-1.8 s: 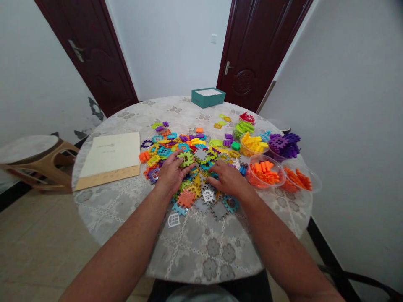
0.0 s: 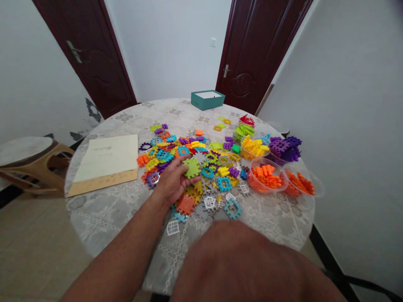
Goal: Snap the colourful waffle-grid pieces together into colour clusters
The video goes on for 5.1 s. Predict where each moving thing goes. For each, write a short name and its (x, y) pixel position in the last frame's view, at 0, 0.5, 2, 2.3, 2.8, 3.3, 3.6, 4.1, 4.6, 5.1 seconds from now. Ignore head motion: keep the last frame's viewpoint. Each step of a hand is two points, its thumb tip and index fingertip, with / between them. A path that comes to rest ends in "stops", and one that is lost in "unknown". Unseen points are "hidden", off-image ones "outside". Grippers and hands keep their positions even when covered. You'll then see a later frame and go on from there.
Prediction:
stack of lime green waffle pieces: (191, 167) (183, 163) (185, 164) (193, 170) (189, 166) (189, 168) (188, 168) (189, 170) (188, 168) (187, 167)
lime green piece with white window: hidden hidden (205, 163) (196, 168) (190, 165) (189, 168) (187, 168) hidden hidden hidden
left hand: (189, 167)/(190, 156) (187, 168)/(181, 151) (189, 166)/(184, 152) (189, 161)/(193, 159) (191, 165)/(189, 156) (188, 164)/(189, 158) (185, 161)/(187, 158) (194, 167)/(192, 157) (185, 164)/(188, 157) (184, 163)/(187, 156)

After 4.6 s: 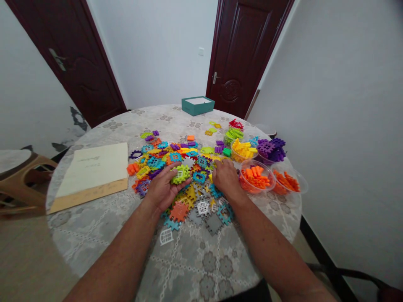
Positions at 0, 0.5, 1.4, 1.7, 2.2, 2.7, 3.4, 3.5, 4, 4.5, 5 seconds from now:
lime green waffle piece: hidden hidden (215, 161) (188, 173) (182, 173) hidden hidden hidden hidden hidden hidden
lime green waffle piece: hidden hidden hidden hidden hidden (210, 167) (211, 171) (211, 172) (211, 170) (213, 163) (190, 170)
right hand: (217, 169)/(216, 163) (206, 169)/(206, 161) (218, 158)/(215, 159) (195, 169)/(194, 172) (207, 165)/(204, 165) (207, 174)/(209, 170) (209, 176)/(208, 169) (208, 177)/(208, 170) (208, 177)/(207, 167) (216, 167)/(215, 167) (195, 171)/(198, 167)

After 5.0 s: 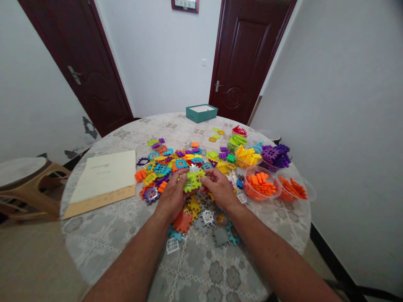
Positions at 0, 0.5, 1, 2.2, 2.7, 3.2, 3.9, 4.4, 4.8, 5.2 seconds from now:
stack of lime green waffle pieces: (191, 181) (191, 180) (189, 179) (238, 138) (237, 139) (235, 140) (235, 139) (239, 140) stops
left hand: (186, 175)/(190, 171) (192, 177)/(191, 171) (186, 175)/(187, 169) (188, 179)/(189, 176) (190, 180)/(191, 178) (190, 180)/(192, 178) (187, 179)/(190, 177) (181, 176)/(184, 173) (182, 178)/(186, 174) (177, 176)/(181, 173)
right hand: (201, 178)/(203, 174) (195, 183)/(199, 179) (191, 185)/(195, 171) (240, 134)/(241, 131) unknown

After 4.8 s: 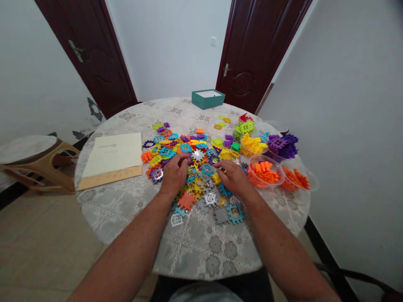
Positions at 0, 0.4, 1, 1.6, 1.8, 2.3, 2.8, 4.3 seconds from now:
orange square waffle piece: (186, 200) (187, 201) (197, 185) (197, 180) (199, 178) (204, 164) (190, 165) (199, 189)
left hand: (187, 160)/(190, 158) (182, 158)/(185, 156) (182, 158)/(185, 156) (185, 159)/(188, 157) (188, 160)/(190, 159) (196, 162)/(196, 160) (191, 163)/(191, 157) (199, 175)/(200, 176)
right hand: (218, 171)/(213, 169) (192, 210)/(188, 198) (201, 192)/(197, 186) (205, 184)/(204, 184) (206, 180)/(205, 180) (212, 170)/(210, 168) (216, 167)/(211, 164) (224, 169)/(220, 169)

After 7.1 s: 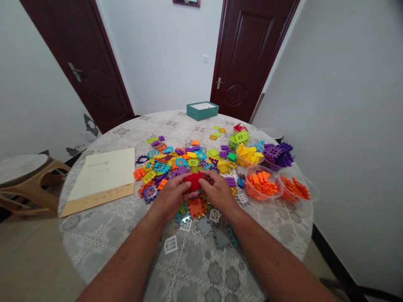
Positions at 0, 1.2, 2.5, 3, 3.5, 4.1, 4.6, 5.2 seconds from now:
red waffle piece: (192, 183) (189, 183) (125, 175) (119, 178) (109, 183) (117, 181) (131, 175) (131, 176)
red waffle piece: (195, 180) (190, 180) (125, 173) (119, 176) (110, 181) (118, 179) (131, 174) (131, 174)
orange ridged block: (162, 185) (162, 185) (175, 180) (194, 172) (163, 166) (207, 167) (249, 168) (259, 178)
orange ridged block: (140, 174) (140, 174) (140, 174) (140, 174) (140, 174) (142, 171) (250, 168) (259, 178)
left hand: (194, 183)/(196, 175) (187, 176)/(191, 172) (107, 173)/(122, 165) (101, 175)/(116, 169) (89, 183)/(103, 175) (102, 178)/(114, 172) (117, 172)/(130, 166) (118, 172)/(131, 166)
right hand: (201, 180)/(199, 173) (201, 180)/(199, 178) (176, 185)/(172, 177) (193, 175)/(191, 168) (161, 171)/(155, 168) (144, 174)/(141, 168) (248, 174)/(243, 163) (266, 176)/(258, 171)

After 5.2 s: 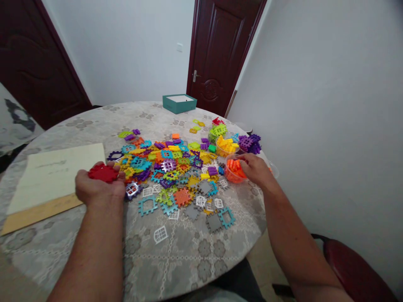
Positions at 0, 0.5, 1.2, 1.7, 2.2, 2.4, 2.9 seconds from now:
red waffle piece: (103, 174) (112, 173) (115, 174) (122, 173) (132, 170) stops
red waffle piece: (103, 173) (112, 172) (115, 173) (122, 172) (133, 169) stops
orange ridged block: (176, 136) (176, 136) (174, 141) (179, 146) (243, 165) (258, 167) (244, 169)
left hand: (85, 171)/(102, 164) (94, 169)/(111, 163) (96, 170)/(113, 162) (107, 167)/(122, 161) (116, 163)/(132, 159) (117, 162)/(133, 158) (120, 161)/(133, 158)
right hand: (241, 162)/(235, 159) (183, 147)/(177, 141) (173, 144)/(174, 142) (177, 149)/(175, 149) (244, 168)/(240, 159) (255, 171)/(258, 162) (241, 171)/(240, 165)

